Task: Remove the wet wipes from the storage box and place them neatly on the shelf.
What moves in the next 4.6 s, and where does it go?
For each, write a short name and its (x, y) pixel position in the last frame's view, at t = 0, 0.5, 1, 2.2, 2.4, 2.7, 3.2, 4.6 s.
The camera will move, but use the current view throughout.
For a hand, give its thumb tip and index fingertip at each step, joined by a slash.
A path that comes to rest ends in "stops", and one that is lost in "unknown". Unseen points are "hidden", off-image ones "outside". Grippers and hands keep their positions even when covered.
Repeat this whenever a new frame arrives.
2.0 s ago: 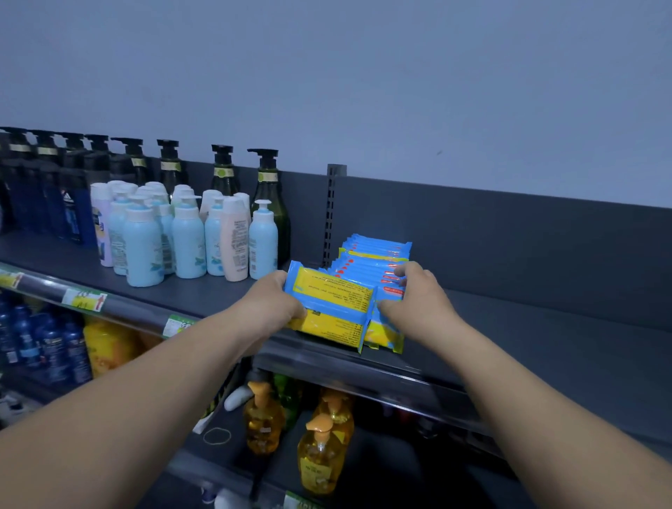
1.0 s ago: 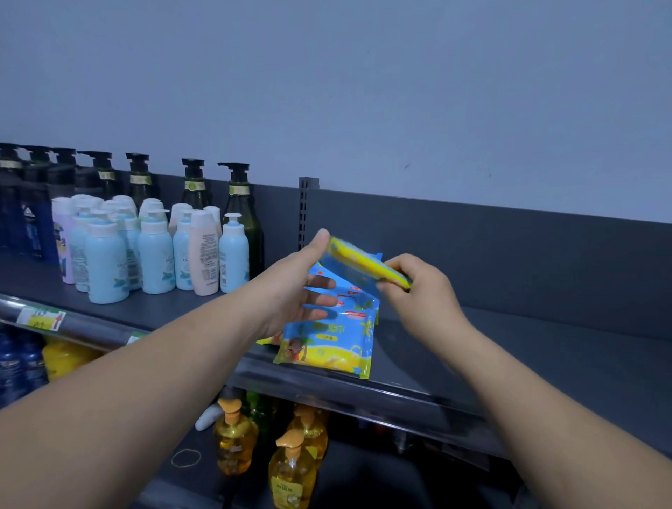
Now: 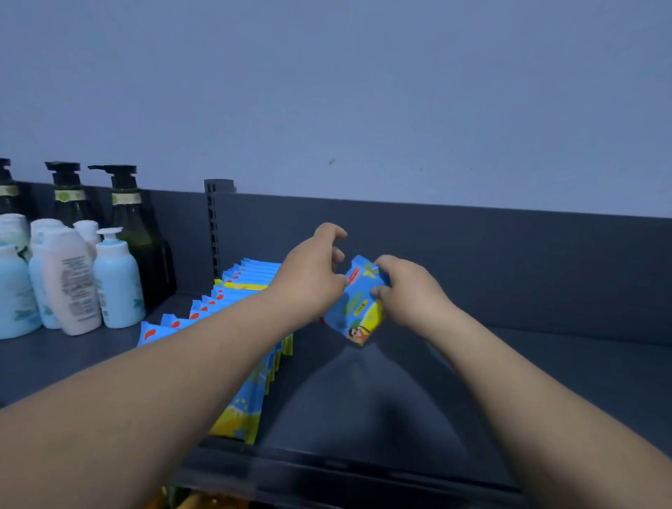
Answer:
blue and yellow wet wipes pack: (357, 301) (370, 296) (380, 295) (381, 305) stops
left hand: (345, 274)/(346, 237) (320, 301)/(314, 260) (326, 313)/(321, 273) (252, 330)/(243, 265) (177, 347)/(165, 269) outside outside outside
right hand: (376, 287)/(376, 278) (392, 298)/(391, 290) (408, 294)/(414, 288) (310, 288)/(328, 254) (229, 303)/(252, 261) (17, 375)/(69, 309) outside outside

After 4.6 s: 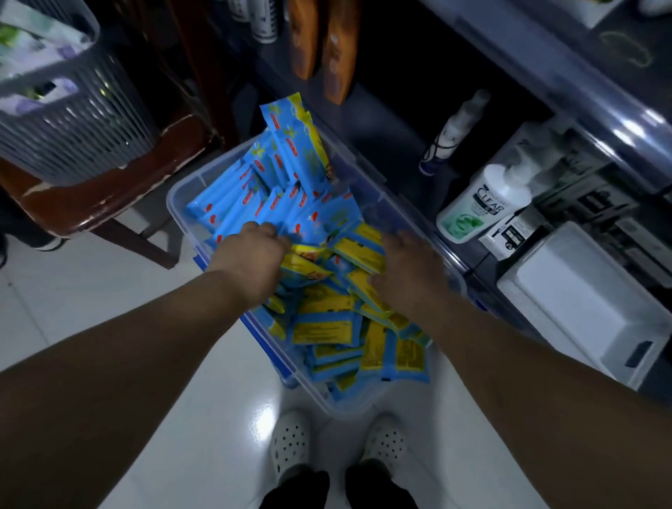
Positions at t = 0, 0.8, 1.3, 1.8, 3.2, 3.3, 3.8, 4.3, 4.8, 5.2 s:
blue and yellow wet wipes pack: (302, 269) (325, 213) hidden hidden hidden hidden hidden hidden hidden hidden
blue and yellow wet wipes pack: (359, 248) (376, 182) hidden hidden hidden hidden hidden hidden hidden hidden
left hand: (273, 268)/(284, 240) (287, 172)/(298, 159) unknown
right hand: (367, 273)/(387, 228) (427, 198)/(425, 197) unknown

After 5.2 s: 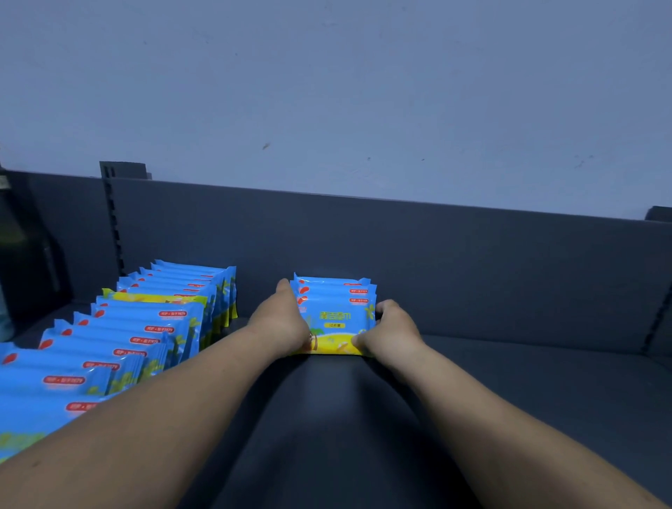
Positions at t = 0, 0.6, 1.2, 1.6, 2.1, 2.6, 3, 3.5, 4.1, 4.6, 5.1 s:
blue and yellow wet wipes pack: (334, 326) (335, 322) (321, 332) stops
blue and yellow wet wipes pack: (336, 291) (334, 290) (319, 297) stops
left hand: (301, 329)/(292, 298) (308, 333)/(286, 279) (271, 313)/(261, 240) (110, 314)/(91, 210) outside unknown
right hand: (361, 339)/(368, 316) (360, 331)/(382, 307) (312, 309)/(332, 258) (159, 311)/(182, 240) outside unknown

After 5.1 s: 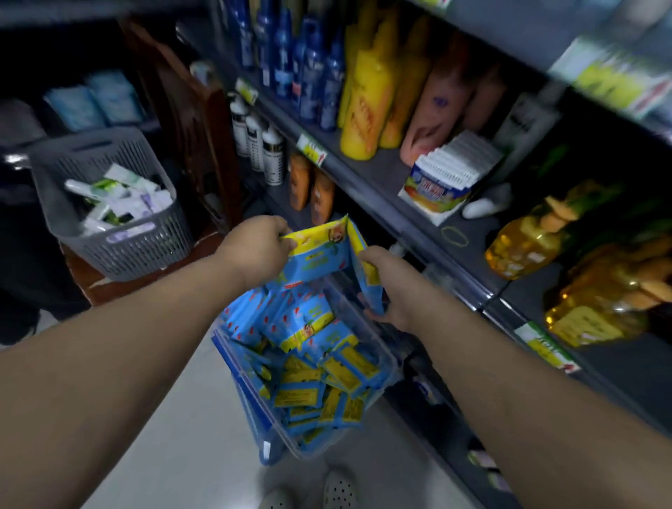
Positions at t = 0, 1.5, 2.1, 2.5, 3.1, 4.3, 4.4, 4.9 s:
blue and yellow wet wipes pack: (315, 252) hidden hidden hidden outside outside outside outside
blue and yellow wet wipes pack: (364, 268) hidden hidden hidden hidden outside outside outside

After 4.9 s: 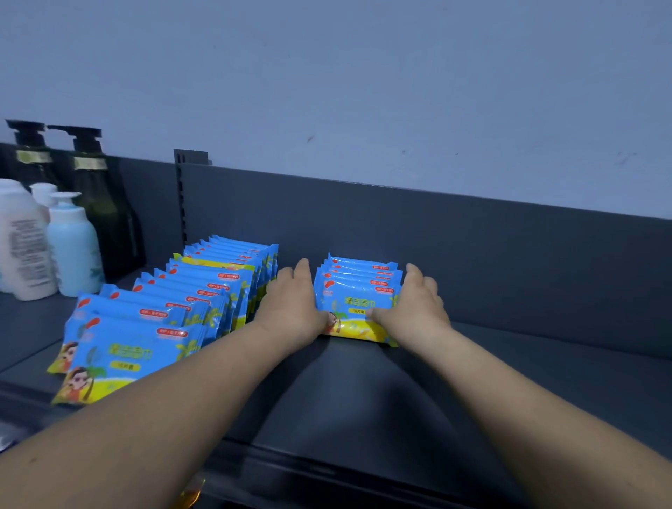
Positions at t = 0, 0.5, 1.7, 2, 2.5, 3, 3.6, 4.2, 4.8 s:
blue and yellow wet wipes pack: (355, 313) (346, 302) stops
left hand: (335, 314)/(304, 254) (260, 292)/(243, 225) outside outside outside outside outside outside outside
right hand: (366, 309)/(410, 262) (292, 295)/(317, 239) outside outside outside outside outside outside outside

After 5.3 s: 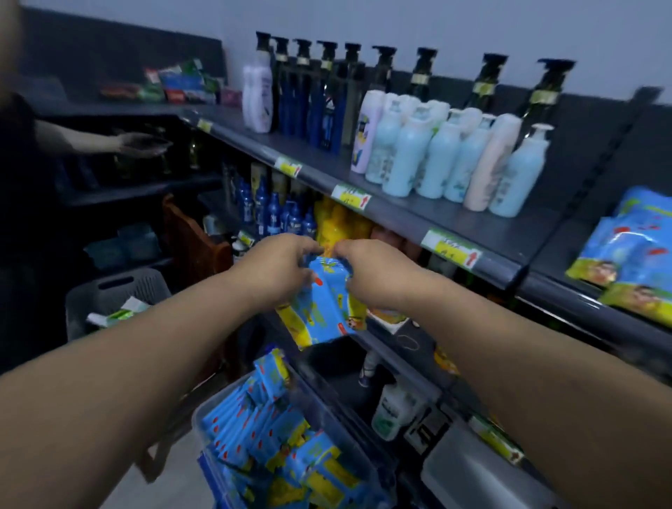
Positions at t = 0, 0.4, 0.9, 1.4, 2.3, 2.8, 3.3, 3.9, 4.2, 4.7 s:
blue and yellow wet wipes pack: (313, 314) (390, 282) outside outside outside outside outside outside stops
blue and yellow wet wipes pack: (342, 292) (446, 247) outside outside outside outside outside outside stops
left hand: (318, 271)/(324, 242) (386, 220)/(380, 218) (597, 135)/(605, 143) outside outside outside outside outside outside (635, 211)/(631, 148)
right hand: (353, 275)/(338, 266) (416, 233)/(428, 194) (664, 176)/(667, 138) outside outside outside outside outside outside outside

